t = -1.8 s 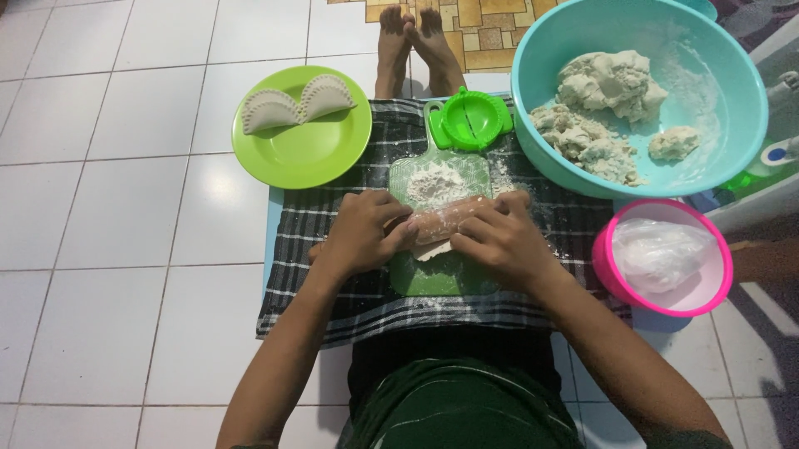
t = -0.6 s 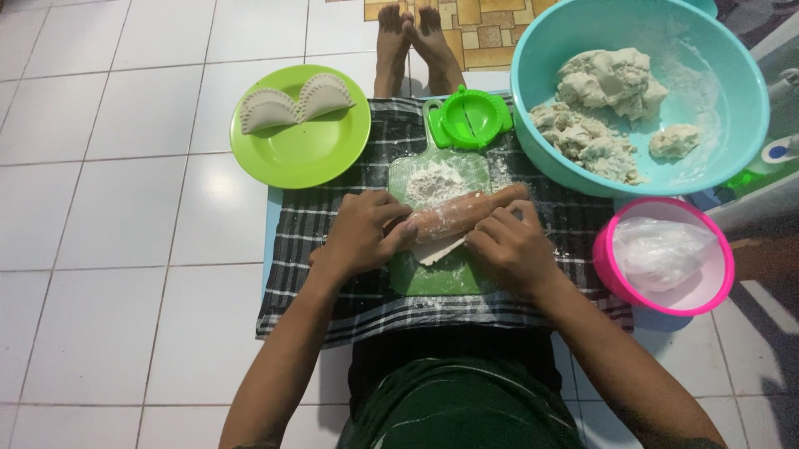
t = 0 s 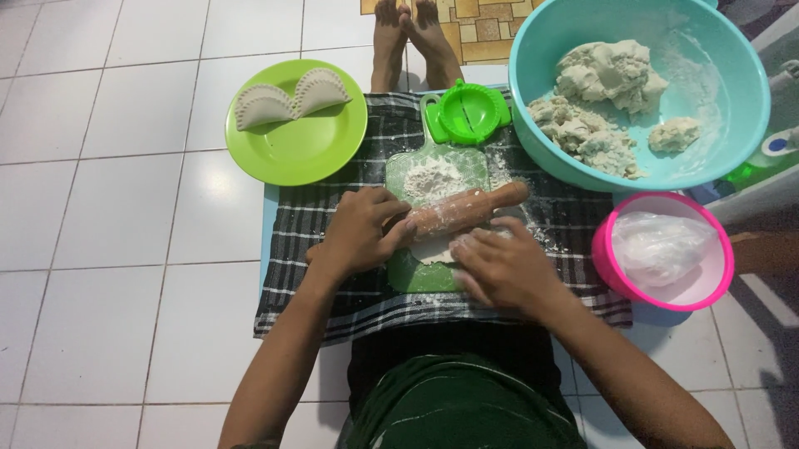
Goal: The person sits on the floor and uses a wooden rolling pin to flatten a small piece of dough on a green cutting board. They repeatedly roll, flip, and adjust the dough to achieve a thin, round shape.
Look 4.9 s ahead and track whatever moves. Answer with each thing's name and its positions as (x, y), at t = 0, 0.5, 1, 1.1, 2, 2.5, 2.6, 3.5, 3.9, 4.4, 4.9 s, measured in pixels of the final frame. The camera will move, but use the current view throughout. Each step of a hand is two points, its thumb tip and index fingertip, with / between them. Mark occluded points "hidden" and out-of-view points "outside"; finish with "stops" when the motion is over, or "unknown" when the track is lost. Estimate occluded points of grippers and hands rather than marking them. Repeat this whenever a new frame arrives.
wooden rolling pin: (418, 223) (413, 222) (422, 265) (417, 252) (412, 225) (411, 225) (411, 226) (413, 219) (382, 195) (365, 203) (370, 202)
left hand: (409, 225)/(410, 209) (417, 222)/(411, 208) (448, 300)/(404, 242) (440, 270)/(402, 220) (419, 211)/(404, 200) (431, 273)/(425, 269) (441, 277)/(441, 260) (422, 230)/(421, 210) (381, 179)/(393, 190) (345, 168)/(390, 172) (351, 174)/(395, 175)
right hand: (455, 274)/(458, 250) (458, 191)/(465, 161) (473, 258)/(486, 216) (466, 231)/(477, 195) (441, 227)/(445, 222) (449, 249)/(453, 244) (457, 244)/(457, 237) (492, 204)/(503, 180) (465, 195)/(462, 179) (458, 188)/(462, 187) (459, 230)/(432, 216)

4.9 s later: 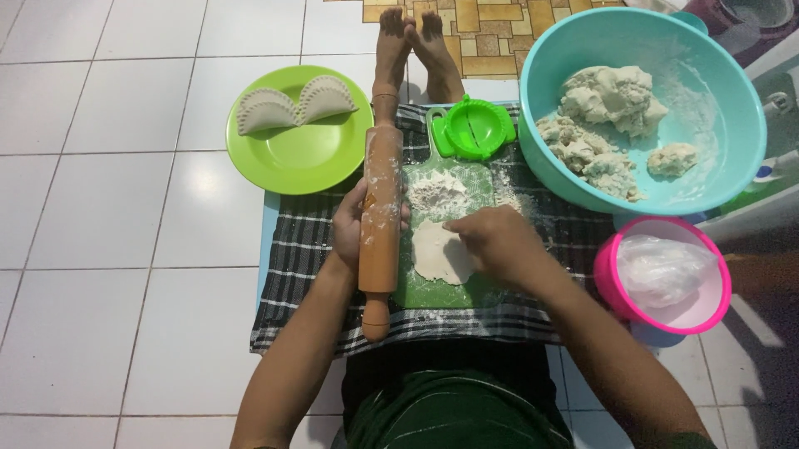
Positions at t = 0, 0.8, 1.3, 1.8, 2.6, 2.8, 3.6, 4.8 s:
wooden rolling pin: (381, 210) (381, 206) (381, 210) (380, 212) (378, 208) (381, 204) (430, 227) (439, 264)
flattened piece of dough: (443, 251) (443, 251) (443, 251) (435, 256) (449, 253) (449, 253) (459, 256) (459, 256)
left hand: (363, 181)/(407, 184) (362, 177)/(406, 181) (364, 181)/(404, 186) (361, 183)/(406, 186) (356, 182)/(399, 183) (363, 174)/(404, 181) (434, 226)/(422, 206) (462, 284)/(416, 230)
right hand: (469, 240)/(443, 225) (428, 317)/(447, 267) (441, 309)/(443, 279) (423, 247)/(418, 240) (453, 232)/(451, 227) (472, 234)/(470, 222) (463, 184)/(485, 169) (490, 249)/(504, 207)

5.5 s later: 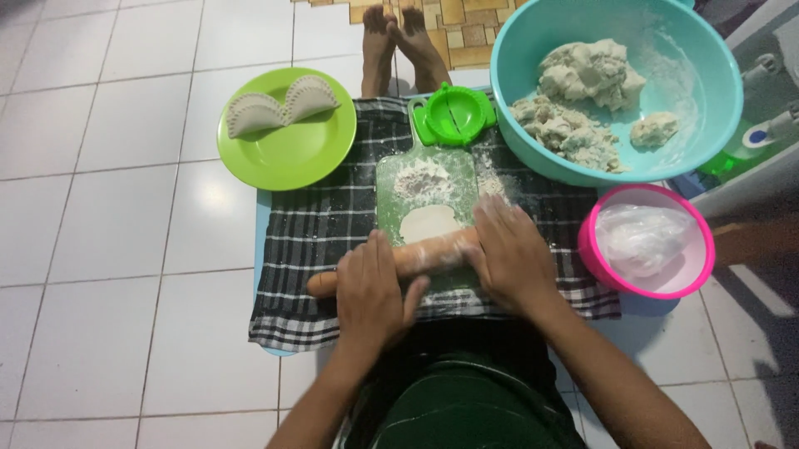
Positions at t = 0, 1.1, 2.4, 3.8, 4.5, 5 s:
wooden rolling pin: (416, 258) (400, 207) (400, 223) (413, 255) (406, 232) (409, 241)
left hand: (425, 278)/(383, 234) (390, 193)/(360, 171) (392, 221)/(364, 198) (445, 305)/(389, 242) (416, 244)/(386, 202) (434, 265)/(378, 217)
right hand: (462, 248)/(473, 206) (421, 159)/(438, 116) (429, 210)/(429, 178) (464, 242)/(481, 191) (445, 207)/(457, 160) (454, 218)/(471, 172)

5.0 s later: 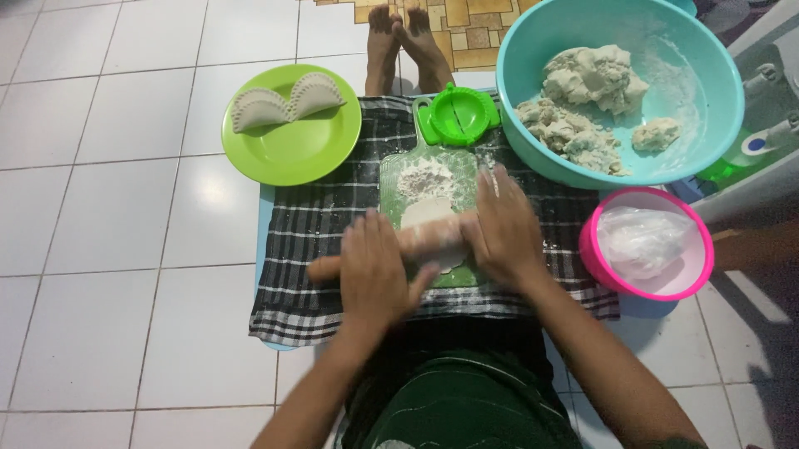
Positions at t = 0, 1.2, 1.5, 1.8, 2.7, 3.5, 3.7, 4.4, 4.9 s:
wooden rolling pin: (415, 242) (411, 231) (407, 221) (417, 267) (413, 252) (419, 264) (405, 234) (411, 250) (411, 259)
left hand: (440, 267)/(384, 217) (416, 235)/(382, 197) (405, 221)/(368, 185) (450, 324)/(395, 260) (431, 288)/(387, 231) (444, 318)/(394, 253) (413, 250)/(379, 193) (434, 282)/(385, 225) (433, 303)/(384, 245)
right hand: (461, 220)/(479, 174) (445, 186)/(461, 145) (442, 171)/(460, 134) (477, 255)/(498, 203) (461, 233)/(483, 192) (468, 244)/(487, 199) (439, 193)/(456, 154) (451, 217)/(466, 179) (461, 241)/(475, 203)

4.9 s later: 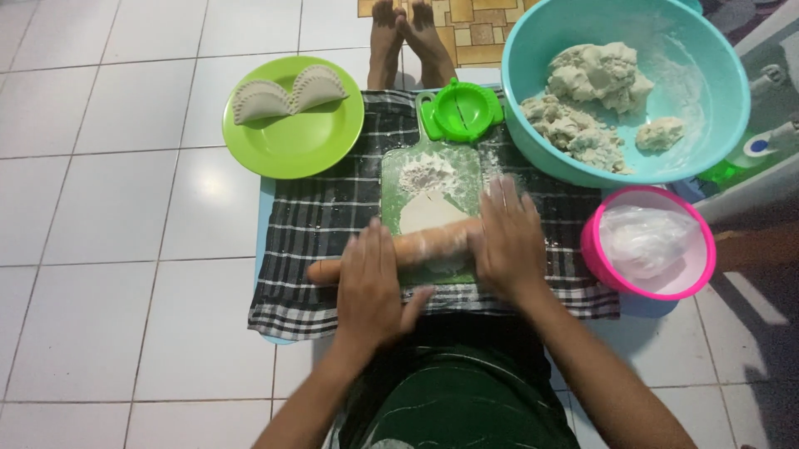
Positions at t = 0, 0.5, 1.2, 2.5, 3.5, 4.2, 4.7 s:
wooden rolling pin: (416, 247) (423, 270) (365, 191) (352, 190) (354, 191) (356, 193) (397, 223)
flattened piece of dough: (433, 226) (433, 226) (432, 252) (431, 244) (428, 235) stops
left hand: (438, 290)/(389, 233) (425, 298)/(413, 253) (352, 205)/(373, 223) (335, 194)/(366, 196) (337, 197)/(365, 198) (337, 197)/(369, 201) (398, 245)/(381, 229)
right hand: (466, 230)/(481, 193) (475, 269)/(485, 228) (420, 233)/(403, 225) (437, 204)/(442, 204) (452, 215)/(455, 208) (473, 241)/(466, 207) (469, 185)/(469, 178)

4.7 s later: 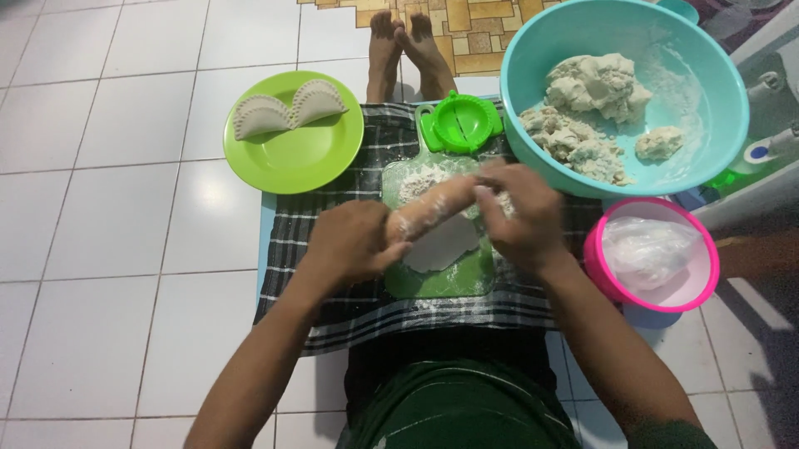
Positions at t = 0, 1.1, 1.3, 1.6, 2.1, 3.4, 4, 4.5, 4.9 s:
wooden rolling pin: (402, 224) (409, 219) (418, 239) (417, 232) (414, 241) (417, 236) (406, 215) (416, 237) (414, 230)
flattened piece of dough: (439, 242) (439, 242) (439, 242) (436, 235) (434, 229) (434, 229) (429, 215) (435, 229) (428, 239)
left hand: (403, 246)/(386, 231) (403, 192)/(380, 184) (422, 244)/(395, 220) (423, 229)/(391, 199) (412, 238)/(396, 217) (410, 233)/(384, 211) (391, 180)/(373, 177) (417, 230)/(390, 212) (411, 217)/(388, 204)
right hand: (474, 187)/(473, 179) (440, 169)/(457, 138) (464, 202)/(479, 168) (456, 184)/(470, 150) (460, 207)/(475, 170) (463, 203)/(476, 165) (431, 155)/(451, 119) (458, 196)/(467, 156) (439, 238)/(427, 231)

